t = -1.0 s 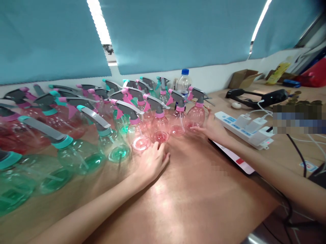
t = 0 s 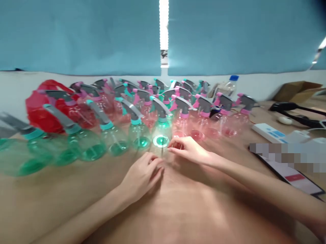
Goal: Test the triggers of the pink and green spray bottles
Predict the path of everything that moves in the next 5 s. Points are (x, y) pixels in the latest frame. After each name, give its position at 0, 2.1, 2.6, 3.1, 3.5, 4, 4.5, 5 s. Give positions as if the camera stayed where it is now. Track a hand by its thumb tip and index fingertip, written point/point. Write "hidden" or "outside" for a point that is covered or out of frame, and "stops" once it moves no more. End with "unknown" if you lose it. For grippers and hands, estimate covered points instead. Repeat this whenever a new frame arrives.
green spray bottle: (19, 158) hidden outside (78, 185) (119, 170) (148, 166) (179, 165) (182, 162)
right hand: (169, 151)/(170, 151) (90, 174)/(84, 159) (105, 177)/(91, 174) (155, 164)/(159, 165) (157, 149)/(165, 153) (158, 170)/(160, 141) (179, 164)/(179, 151) (180, 163)/(180, 151)

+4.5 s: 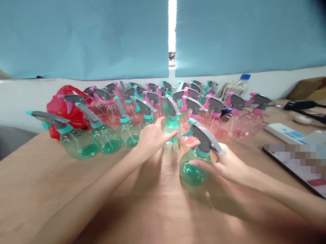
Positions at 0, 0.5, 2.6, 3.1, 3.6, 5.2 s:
green spray bottle: (195, 165) (197, 164) (200, 159) stops
left hand: (176, 133)/(164, 120) (178, 129)/(161, 123) (172, 166)/(172, 156) stops
right hand: (193, 164)/(191, 151) (194, 163)/(192, 151) (200, 148)/(201, 151) (197, 149)/(177, 132) (196, 152)/(180, 133) (199, 149)/(206, 151)

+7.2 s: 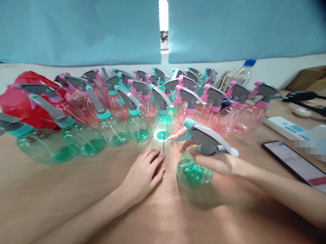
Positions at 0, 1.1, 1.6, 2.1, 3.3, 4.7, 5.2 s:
right hand: (197, 156)/(172, 140) (196, 154)/(202, 155) (194, 153)/(175, 132) (196, 154)/(183, 143) (198, 156)/(192, 159) (196, 154)/(175, 136) (198, 153)/(179, 142)

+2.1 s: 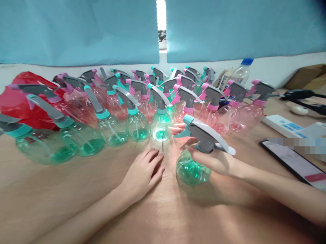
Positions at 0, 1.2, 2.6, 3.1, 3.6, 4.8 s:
right hand: (193, 152)/(181, 141) (195, 155)/(190, 157) (194, 153)/(173, 135) (196, 151)/(177, 140) (197, 153)/(179, 144) (191, 151)/(178, 144)

